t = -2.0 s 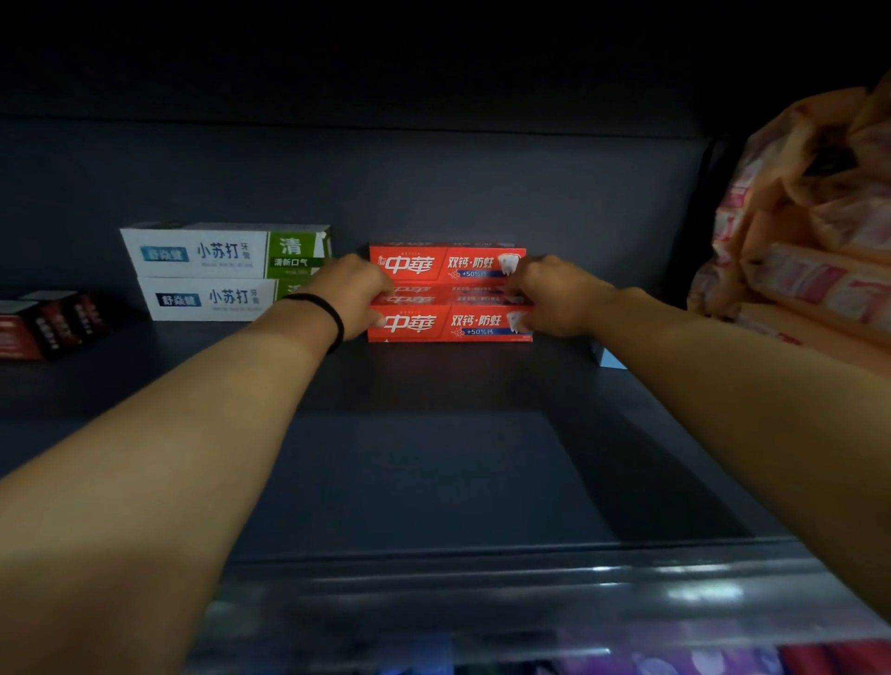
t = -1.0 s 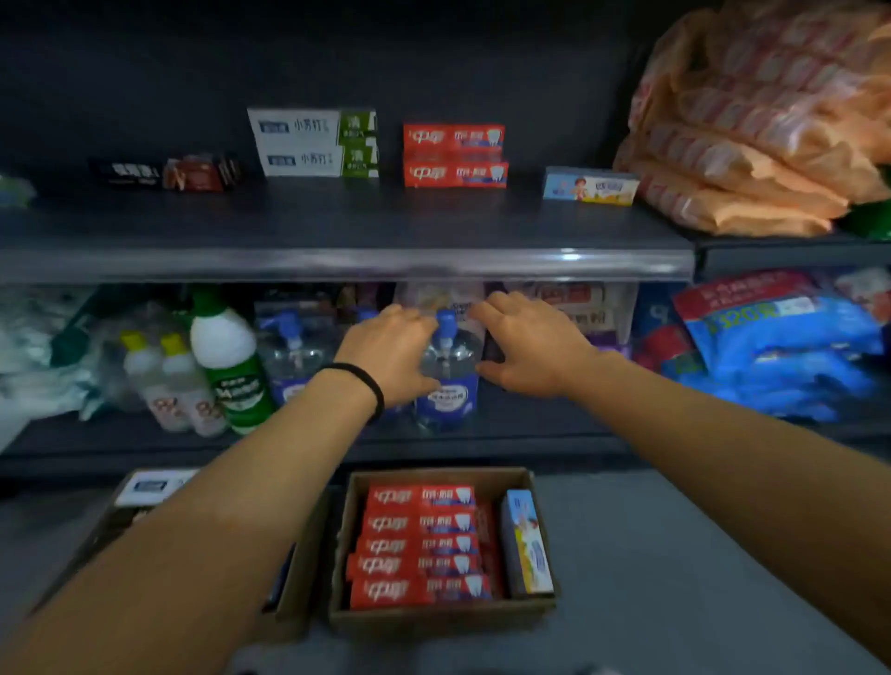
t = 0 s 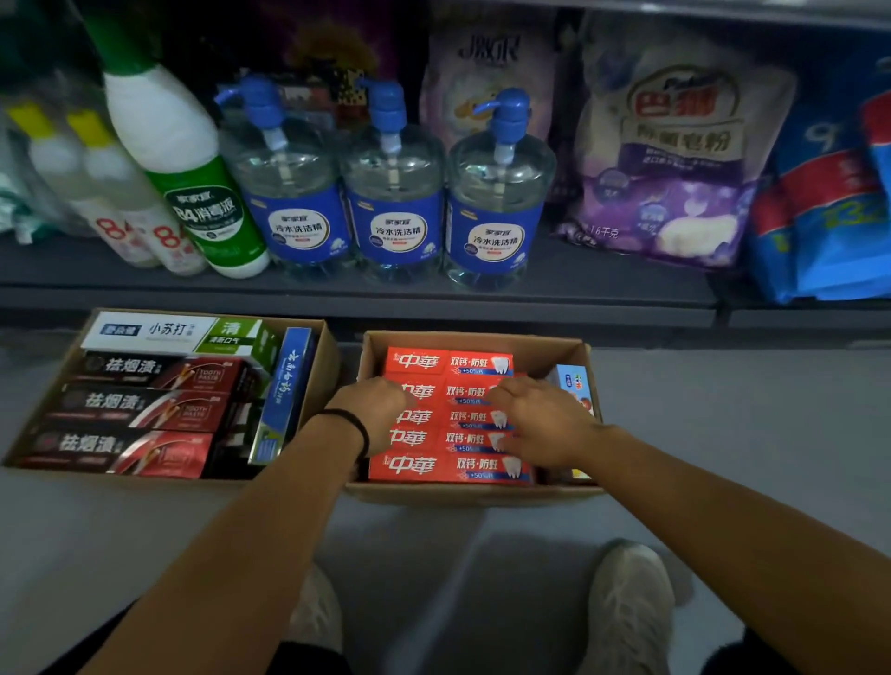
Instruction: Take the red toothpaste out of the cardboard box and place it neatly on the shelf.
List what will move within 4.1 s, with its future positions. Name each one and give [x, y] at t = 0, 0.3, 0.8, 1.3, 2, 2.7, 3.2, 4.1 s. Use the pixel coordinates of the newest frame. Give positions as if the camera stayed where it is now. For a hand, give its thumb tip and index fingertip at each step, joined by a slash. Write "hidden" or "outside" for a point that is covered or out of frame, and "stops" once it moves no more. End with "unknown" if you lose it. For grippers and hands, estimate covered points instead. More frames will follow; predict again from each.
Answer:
red toothpaste box: [448, 440] [448, 440] [435, 428] [428, 432] [397, 330] [403, 312] [498, 93] outside
red toothpaste box: [448, 416] [448, 416] [448, 416] [448, 416] [436, 417] [458, 406] [613, 299] outside
left hand: [402, 432]/[420, 401] [397, 435]/[406, 412] [385, 444]/[400, 417] [382, 421]/[389, 394] [351, 349]/[357, 321] [350, 334]/[357, 306] [323, 182]/[338, 131] outside
right hand: [488, 435]/[477, 386] [482, 426]/[470, 377] [484, 421]/[474, 373] [501, 419]/[492, 363] [487, 437]/[470, 390] [511, 414]/[500, 388] [723, 300]/[696, 257] outside

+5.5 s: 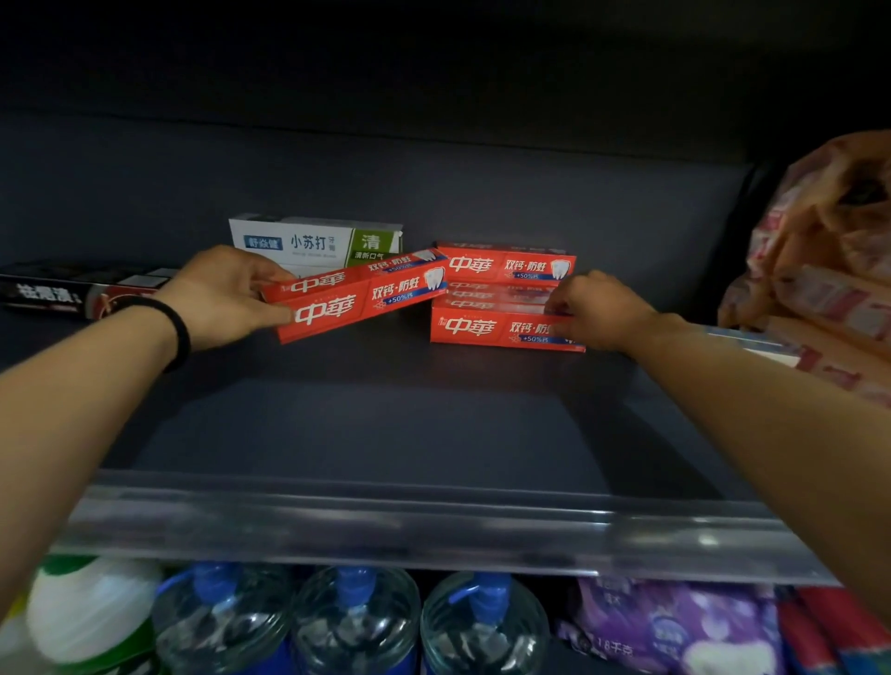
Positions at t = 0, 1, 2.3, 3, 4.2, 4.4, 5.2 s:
red toothpaste box: [356, 295] [481, 344] [512, 341] stops
red toothpaste box: [507, 327] [507, 309] [507, 309] [507, 309] hidden hidden hidden
left hand: [299, 322]/[301, 286] [408, 352]/[427, 323] [439, 327]/[435, 318] [451, 340]/[448, 314] outside outside outside
right hand: [553, 327]/[552, 313] [565, 352]/[562, 329] [574, 344]/[571, 321] [576, 354]/[569, 309] outside outside outside

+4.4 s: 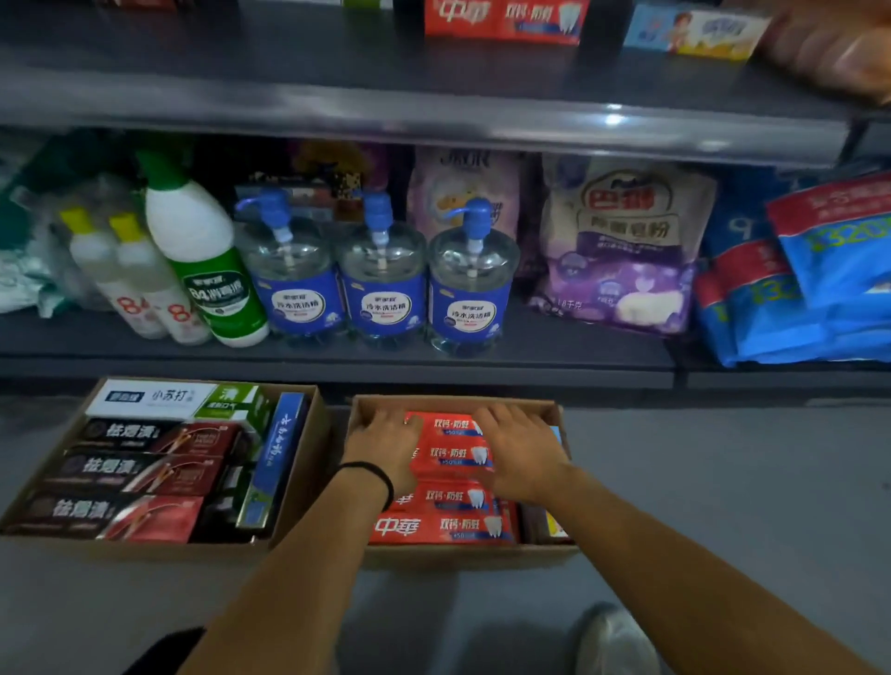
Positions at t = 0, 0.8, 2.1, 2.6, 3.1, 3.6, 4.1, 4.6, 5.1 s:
red toothpaste box: [437, 457] [431, 460] [384, 385] [388, 384] [388, 331] [409, 78] outside outside outside
red toothpaste box: [437, 425] [437, 425] [424, 428] [427, 434] [474, 393] [627, 215] [598, 8] [507, 20] [496, 46]
left hand: [417, 466]/[420, 418] [410, 480]/[418, 436] [359, 409]/[358, 372] [362, 407]/[361, 370] [355, 360]/[347, 315] [323, 170]/[315, 60] outside outside [302, 15]/outside
right hand: [463, 474]/[468, 408] [460, 468]/[464, 415] [445, 458]/[445, 410] [450, 444]/[449, 414] [514, 409]/[520, 377] [711, 253]/[736, 182] [665, 33]/outside [553, 38]/outside [545, 44]/outside

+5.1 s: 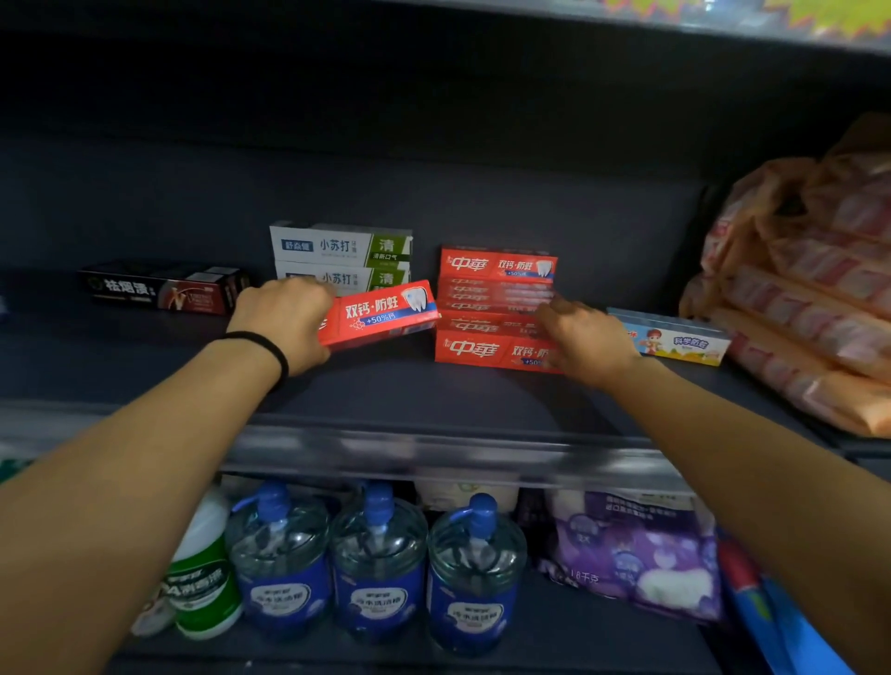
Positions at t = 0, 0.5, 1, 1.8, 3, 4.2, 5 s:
red toothpaste box: [372, 315] [375, 313] [381, 317] [512, 365] [521, 353] stops
red toothpaste box: [501, 349] [499, 342] [498, 338] [527, 325] [527, 325] hidden hidden
left hand: [327, 351]/[326, 305] [333, 350]/[329, 304] [337, 347]/[335, 307] [441, 396]/[470, 344] [460, 348]/[458, 328] [505, 575]/[501, 470] outside
right hand: [546, 355]/[540, 313] [537, 342]/[536, 313] [534, 338]/[531, 308] [572, 379]/[564, 351] [580, 360]/[575, 332] [577, 562]/[573, 450] outside

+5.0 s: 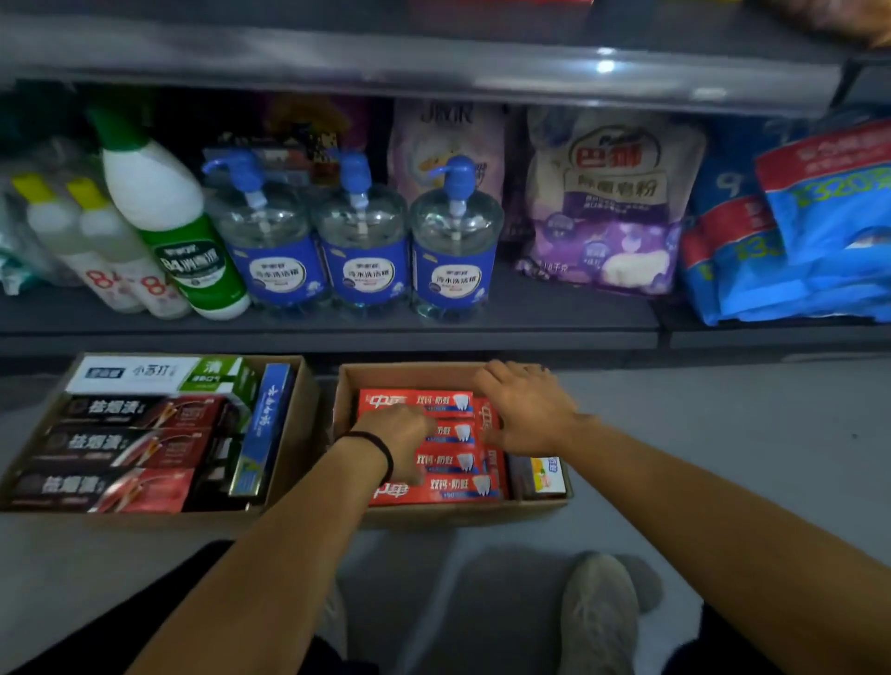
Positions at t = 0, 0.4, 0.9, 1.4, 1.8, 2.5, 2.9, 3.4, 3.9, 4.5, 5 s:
red toothpaste box: [429, 487] [431, 493] [423, 448] [376, 386] [380, 387] [379, 389] [370, 377] [382, 311] outside outside outside
red toothpaste box: hidden hidden [420, 499] [420, 499] [414, 500] [416, 490] [426, 468] [491, 395] [632, 96] outside outside
left hand: [425, 479]/[437, 427] [410, 513]/[421, 480] [407, 471]/[412, 448] [364, 396]/[360, 381] [371, 398]/[367, 382] [374, 402]/[368, 383] [362, 389]/[356, 375] [365, 319]/[357, 304] [313, 21]/[301, 9] outside outside
right hand: [468, 432]/[468, 372] [463, 448]/[457, 393] [472, 440]/[469, 391] [460, 472]/[450, 425] [451, 500]/[437, 467] [448, 501]/[425, 466] [460, 484]/[446, 453] [540, 409]/[537, 383] [724, 127]/[688, 96] outside outside

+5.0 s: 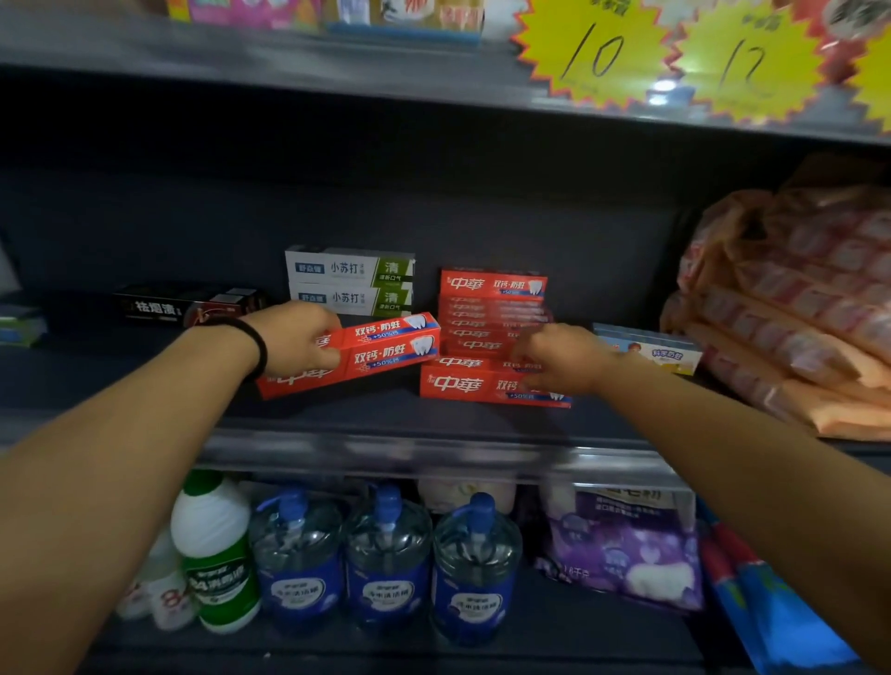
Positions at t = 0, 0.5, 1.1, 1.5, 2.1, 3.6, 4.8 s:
red toothpaste box: [351, 355] [369, 360] [468, 389] [527, 389] [526, 396] [542, 418] hidden
red toothpaste box: [496, 381] [489, 376] hidden hidden [510, 361] [510, 361] hidden
left hand: [344, 355]/[337, 350] [362, 363]/[355, 357] [463, 392]/[456, 379] [457, 399]/[466, 369] [464, 395]/[459, 376] outside/[464, 668] outside
right hand: [519, 383]/[512, 357] [508, 373]/[506, 352] [533, 394]/[519, 361] [590, 400]/[573, 370] [580, 403]/[579, 373] outside/[523, 634] outside

